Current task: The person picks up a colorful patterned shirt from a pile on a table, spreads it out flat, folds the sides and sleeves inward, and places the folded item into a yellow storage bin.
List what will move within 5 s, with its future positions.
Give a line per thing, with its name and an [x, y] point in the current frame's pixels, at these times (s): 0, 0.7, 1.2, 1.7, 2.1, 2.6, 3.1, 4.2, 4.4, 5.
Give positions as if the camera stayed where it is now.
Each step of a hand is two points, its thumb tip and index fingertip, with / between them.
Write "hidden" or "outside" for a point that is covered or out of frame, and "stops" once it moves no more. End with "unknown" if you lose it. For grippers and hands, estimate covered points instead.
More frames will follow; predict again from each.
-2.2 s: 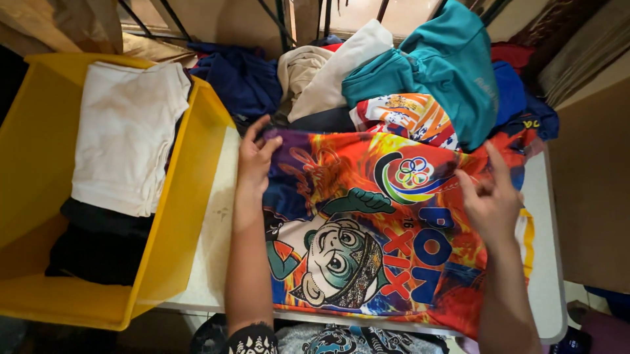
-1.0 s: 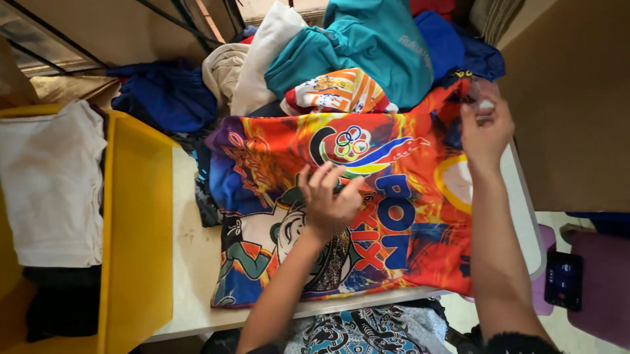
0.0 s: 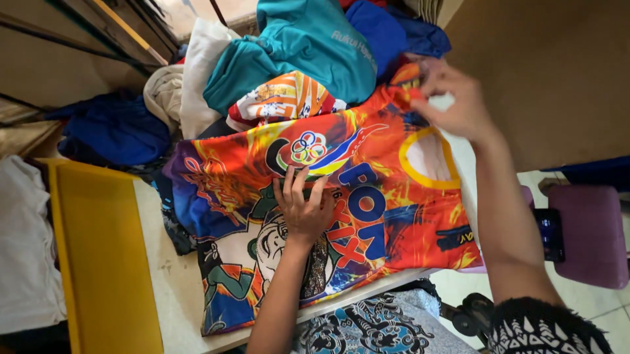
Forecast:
orange flame-patterned mascot shirt: [333, 202] [327, 207] [327, 208] [327, 213] [335, 215] [343, 196] [345, 189] [341, 205] [340, 204] [334, 204]
left hand: [327, 189]/[324, 178] [329, 192]/[326, 181] [329, 193]/[329, 182] [352, 192]/[358, 185] [394, 144]/[394, 132] [418, 81]/[401, 67] [413, 93]/[416, 49] [380, 124]/[388, 118] [384, 112]/[391, 95] [387, 117]/[397, 92]
right hand: [415, 103]/[423, 96] [418, 137]/[415, 113] [482, 75]/[484, 66] [464, 95]/[445, 82] [448, 127]/[432, 127] [427, 103]/[433, 65] [445, 63]/[469, 31] [438, 96]/[439, 100] [442, 83]/[445, 80] [445, 86]/[449, 76]

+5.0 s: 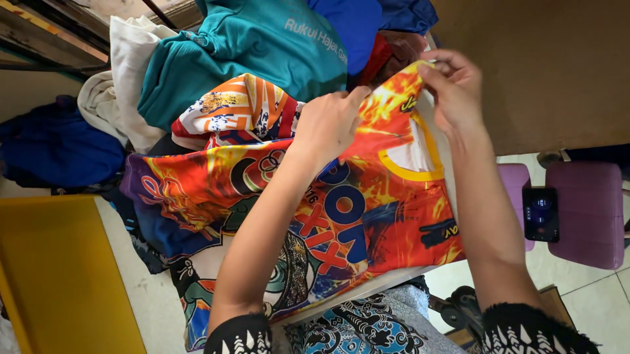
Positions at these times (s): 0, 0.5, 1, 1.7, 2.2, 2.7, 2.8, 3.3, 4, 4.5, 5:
orange flame-patterned mascot shirt: [310, 216] [310, 216] [307, 222] [282, 228] [293, 212] [286, 209] [284, 207] [284, 208] [293, 210] [295, 215] [297, 223]
left hand: [358, 116]/[366, 87] [242, 128]/[231, 119] [155, 190]/[116, 178] [94, 208]/[42, 214] [229, 273]/[222, 270] [217, 320]/[211, 315] [216, 321]/[210, 316] [211, 324]/[206, 320] [120, 175]/[101, 167] [104, 178]/[100, 177] [108, 195]/[77, 207]
right hand: [422, 69]/[427, 56] [418, 88]/[414, 65] [378, 101]/[375, 89] [400, 125]/[401, 104] [423, 201]/[425, 184] [381, 198]/[390, 166] [384, 197]/[392, 166] [388, 197]/[395, 167] [394, 195]/[402, 172] [400, 199]/[407, 170] [397, 194]/[404, 168]

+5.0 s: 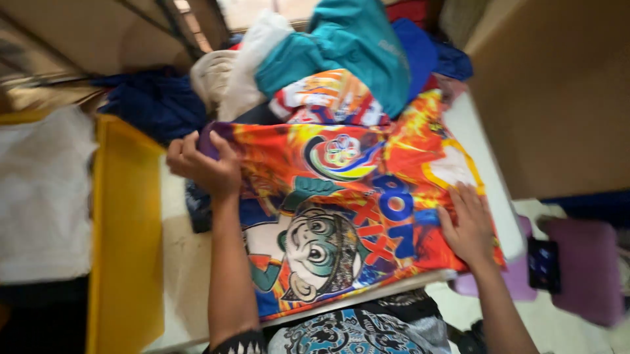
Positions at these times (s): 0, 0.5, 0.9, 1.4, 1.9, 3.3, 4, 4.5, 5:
orange flame-patterned mascot shirt: [354, 206] [346, 202] [348, 197] [347, 198] [350, 202] [347, 189] [353, 225] [350, 212] [352, 210]
left hand: [213, 135]/[192, 135] [438, 288]/[438, 272] [424, 278]/[435, 266] [397, 285]/[412, 267] [357, 281]/[381, 258] [203, 270]/[206, 263] [195, 251]/[199, 248] [211, 190]/[204, 188] [206, 205]/[201, 198]
right hand: [441, 210]/[452, 189] [508, 254]/[498, 235] [501, 272]/[494, 253] [500, 273]/[493, 258] [500, 233]/[496, 220] [545, 194]/[543, 192] [509, 186]/[512, 183] [456, 155]/[466, 152] [473, 155]/[478, 154]

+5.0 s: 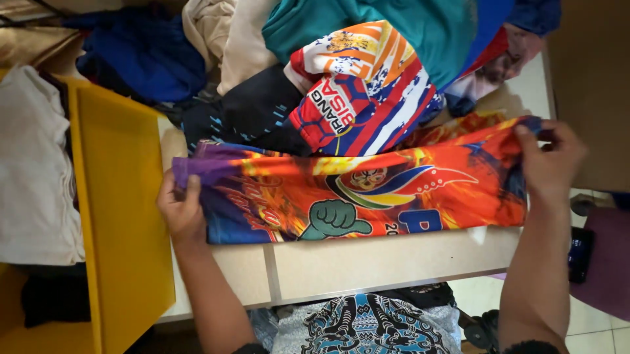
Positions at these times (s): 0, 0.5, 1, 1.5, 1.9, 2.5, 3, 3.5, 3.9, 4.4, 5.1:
orange flame-patterned mascot shirt: [364, 192] [353, 191] [355, 195] [383, 233] [383, 234] [386, 234] [389, 225] [395, 226] [391, 225] stops
left hand: [197, 175]/[191, 167] [196, 186]/[177, 177] [194, 203]/[196, 189] [240, 236]/[229, 224] [244, 211]/[229, 195] [223, 213]/[215, 207] [244, 200]/[224, 187] [300, 214]/[293, 186] [257, 215]/[227, 206] [260, 220]/[232, 226] [261, 234]/[241, 235]
right hand: [522, 134]/[528, 132] [474, 149]/[516, 128] [493, 163]/[498, 162] [520, 199]/[532, 195] [517, 176]/[532, 161] [551, 184]/[552, 175] [526, 185]/[549, 164] [473, 192]/[489, 161] [508, 196]/[551, 175] [521, 182]/[537, 188] [491, 173]/[527, 151]

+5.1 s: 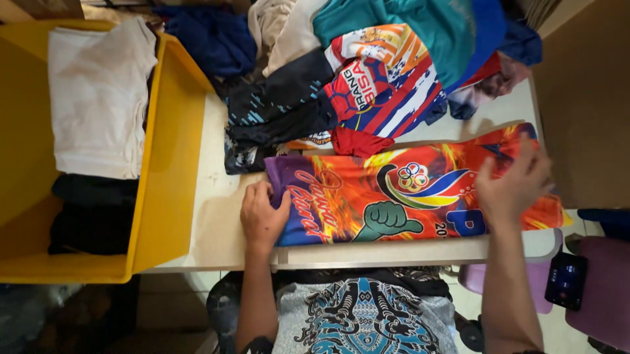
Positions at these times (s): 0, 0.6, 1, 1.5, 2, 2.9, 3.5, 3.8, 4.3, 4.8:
orange flame-patterned mascot shirt: [404, 194] [409, 191] [413, 192] [404, 192] [392, 191] [410, 183] [428, 189] [438, 183] [440, 189] [426, 191]
left hand: [287, 192]/[270, 190] [286, 193]/[277, 189] [282, 195]/[280, 189] [289, 208]/[272, 196] [287, 222]/[266, 216] [319, 242]/[315, 225] [359, 197]/[352, 178] [371, 199]/[368, 158] [322, 182]/[320, 156] [290, 172]/[280, 164]
right hand: [494, 165]/[525, 145] [440, 177]/[453, 154] [415, 180]/[425, 163] [295, 186]/[268, 176] [281, 178]/[272, 174] [350, 192]/[347, 177] [391, 193]/[393, 163] [419, 180]/[428, 142] [490, 167]/[512, 138] [423, 191]/[424, 178]

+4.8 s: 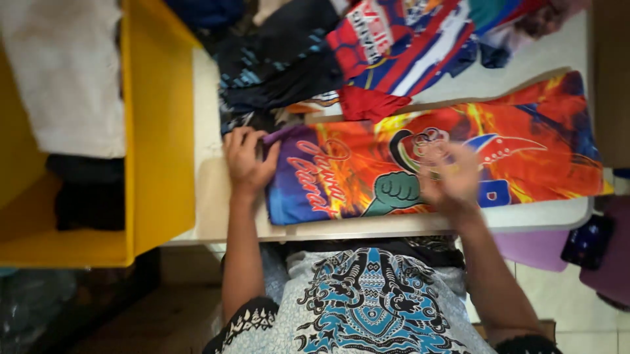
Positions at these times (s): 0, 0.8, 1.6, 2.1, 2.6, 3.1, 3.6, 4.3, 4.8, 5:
orange flame-patterned mascot shirt: [428, 162] [411, 159] [436, 159] [457, 159] [467, 155] [460, 151] [463, 151] [470, 147] [476, 140] [473, 141]
left hand: [276, 142]/[264, 134] [263, 135]/[247, 123] [320, 121]/[319, 102] [406, 116]/[404, 107] [366, 130]/[364, 117] [360, 130]/[357, 124] [366, 127]/[363, 120] [372, 121]/[368, 117] stops
right hand: [425, 163]/[426, 149] [287, 208]/[278, 197] [334, 217]/[344, 215] [438, 208]/[448, 204] [448, 178]/[455, 171] [447, 125]/[451, 117] [454, 114]/[458, 111] [466, 182]/[478, 179] [459, 180]/[473, 172] [456, 181]/[473, 170]

